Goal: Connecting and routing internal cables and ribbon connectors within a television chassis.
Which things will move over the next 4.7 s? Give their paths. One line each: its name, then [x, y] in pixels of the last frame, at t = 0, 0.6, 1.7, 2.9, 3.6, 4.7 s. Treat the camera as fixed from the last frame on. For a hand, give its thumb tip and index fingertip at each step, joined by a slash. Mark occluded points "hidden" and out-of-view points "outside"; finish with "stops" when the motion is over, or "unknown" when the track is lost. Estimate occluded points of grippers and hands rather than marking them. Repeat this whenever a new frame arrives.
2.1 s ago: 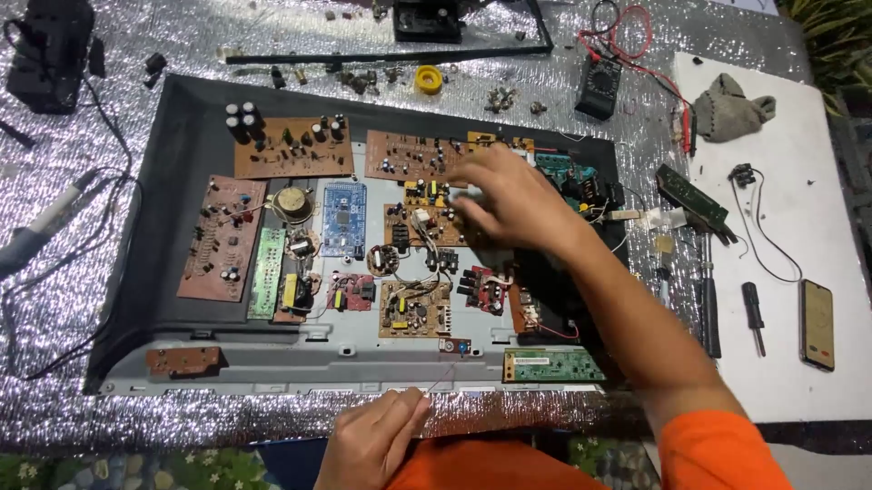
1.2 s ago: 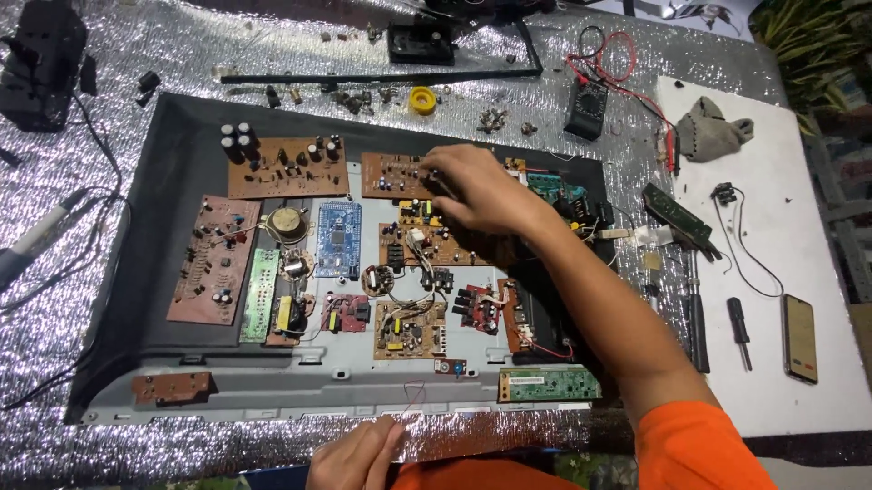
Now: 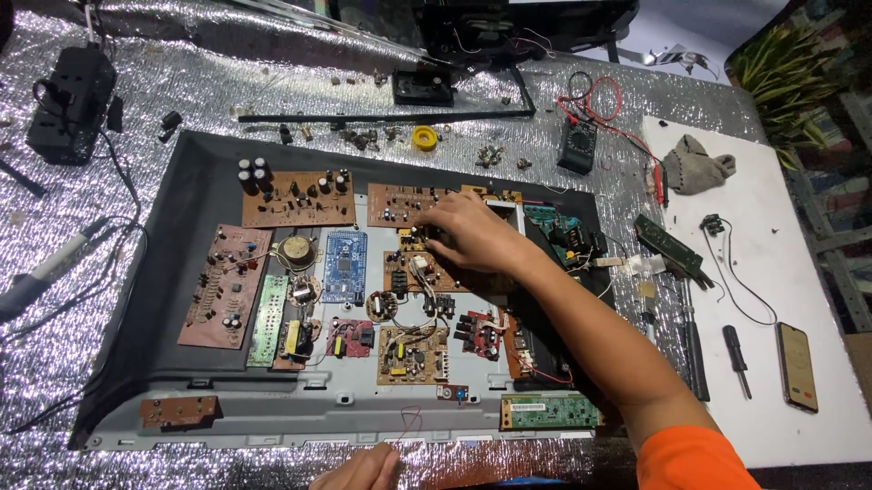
right hand: [432, 245]/[420, 222] [464, 217]/[449, 198] [433, 244]/[428, 230] [461, 282]/[452, 258] [457, 295]/[445, 276] [454, 312]/[444, 294]

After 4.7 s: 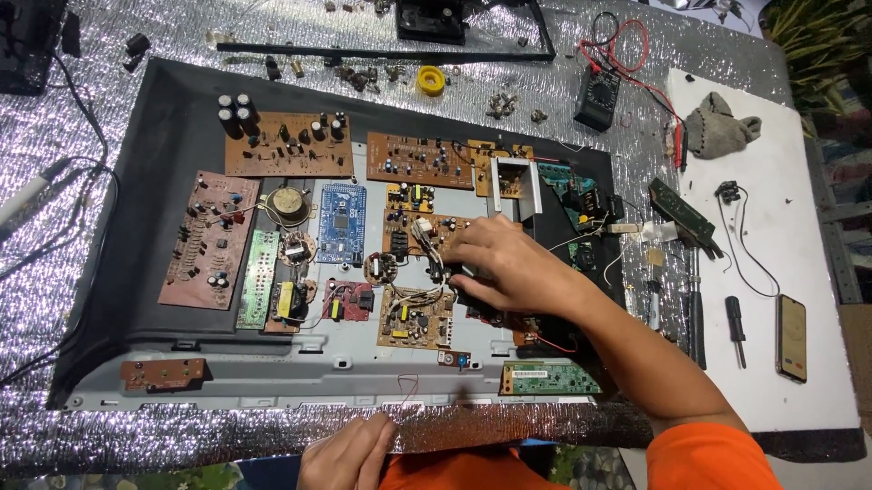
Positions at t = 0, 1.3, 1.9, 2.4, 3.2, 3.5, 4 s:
right hand: [457, 279]/[447, 259] [489, 239]/[482, 209] [449, 218]/[438, 201] [428, 206]/[425, 181] [413, 203]/[415, 182] [412, 202]/[413, 180] [427, 198]/[428, 177]

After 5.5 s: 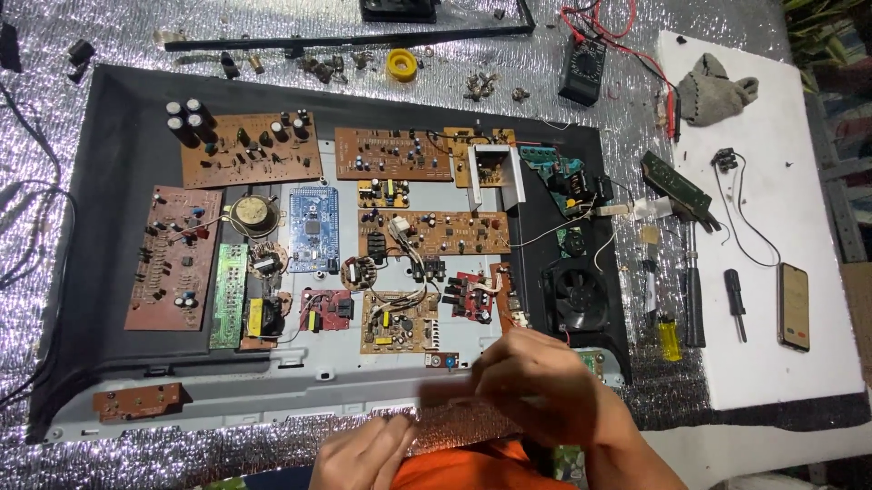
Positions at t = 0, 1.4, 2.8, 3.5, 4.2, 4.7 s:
thin red wire: [425, 404] [370, 414] [351, 423] [352, 427] [421, 396] [417, 396]
left hand: [402, 428]/[405, 427] [343, 429]/[341, 426] [326, 442]/[325, 441] [329, 444]/[327, 440] [390, 438]/[385, 403] [390, 441]/[396, 430]
right hand: [482, 401]/[486, 396] [507, 151]/[502, 127] [515, 160]/[516, 148] [515, 174]/[508, 162] [540, 367]/[490, 398] [458, 409]/[434, 385]

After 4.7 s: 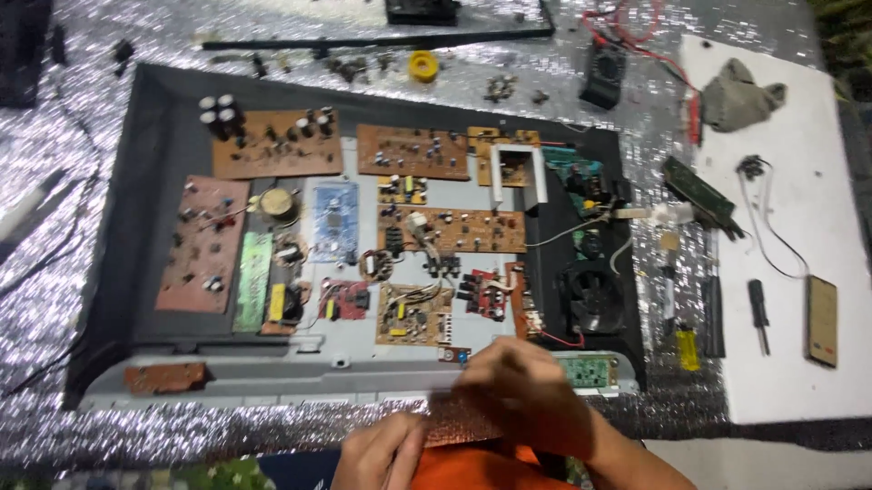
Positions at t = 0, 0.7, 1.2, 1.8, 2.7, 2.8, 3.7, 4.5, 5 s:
thin red wire: [436, 390] [430, 389] [432, 400] [444, 396] [416, 409] [416, 410] [460, 391] [495, 322] [495, 287]
left hand: [407, 432]/[414, 422] [386, 422]/[400, 423] [418, 427]/[423, 428] [401, 424]/[402, 420] [389, 427]/[393, 427] [390, 428]/[393, 426] [429, 412]/[428, 401] [471, 381]/[469, 371] [463, 353]/[465, 347]
right hand: [478, 406]/[455, 381] [487, 367]/[486, 361] [448, 401]/[456, 395] [484, 385]/[489, 381] [504, 316]/[494, 277] [504, 316]/[494, 277] [499, 389]/[492, 379] [527, 291]/[521, 276] [535, 245]/[530, 229]

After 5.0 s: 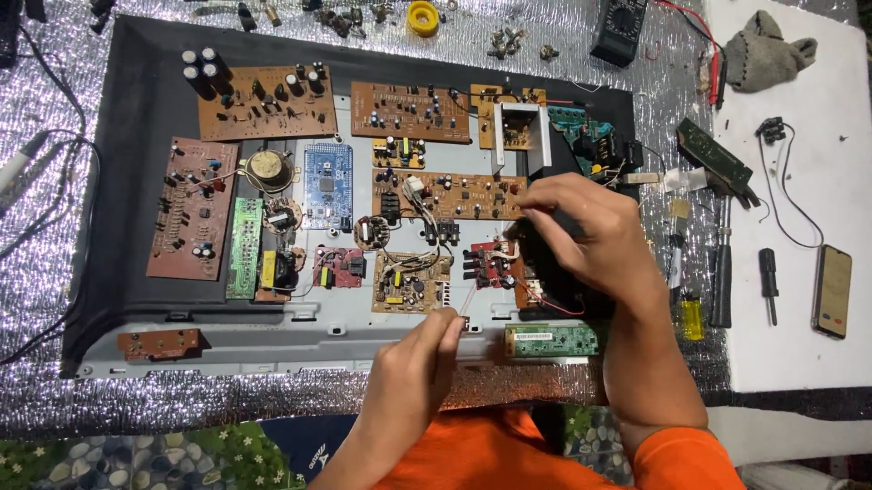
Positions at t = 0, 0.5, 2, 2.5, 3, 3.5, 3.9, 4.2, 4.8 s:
thin red wire: [488, 260] [484, 226] [470, 253] [493, 270] [469, 273] [363, 177] [332, 132] [330, 130] [312, 132]
left hand: [455, 328]/[457, 321] [451, 280]/[455, 270] [427, 274]/[430, 269] [462, 319]/[474, 312] [437, 321]/[444, 325] [310, 197]/[314, 188] [291, 144]/[284, 135] [291, 141]/[286, 136] [278, 149]/[264, 124]
right hand: [531, 215]/[526, 198] [524, 197]/[513, 181] [512, 253]/[507, 252] [527, 238]/[523, 222] [517, 243]/[513, 229] [419, 177]/[411, 169] [376, 125]/[368, 123] [370, 125]/[368, 122] [366, 142]/[361, 138]

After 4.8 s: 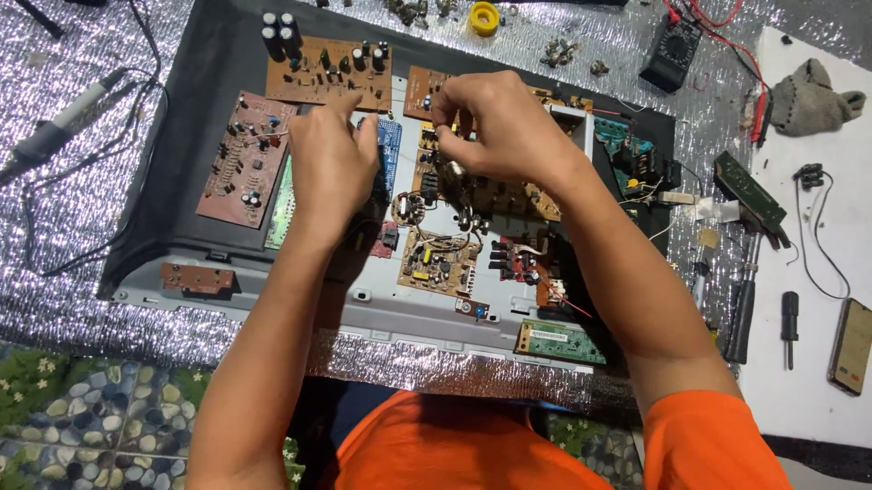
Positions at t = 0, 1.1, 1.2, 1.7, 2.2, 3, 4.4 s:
thin red wire: [402, 113] [405, 115] [409, 117] [408, 118] [408, 118] [413, 116] [373, 135]
left hand: [366, 123]/[357, 99] [374, 119]/[378, 137] [379, 123]/[383, 139] [353, 137]/[372, 150] [365, 134]/[378, 144] [390, 128]/[387, 128] [350, 155]/[351, 160]
right hand: [450, 131]/[446, 126] [453, 134]/[448, 131] [453, 134]/[448, 130] [455, 134]/[452, 129] [453, 135]/[453, 131] [450, 136]/[448, 131] [395, 128]/[393, 122]

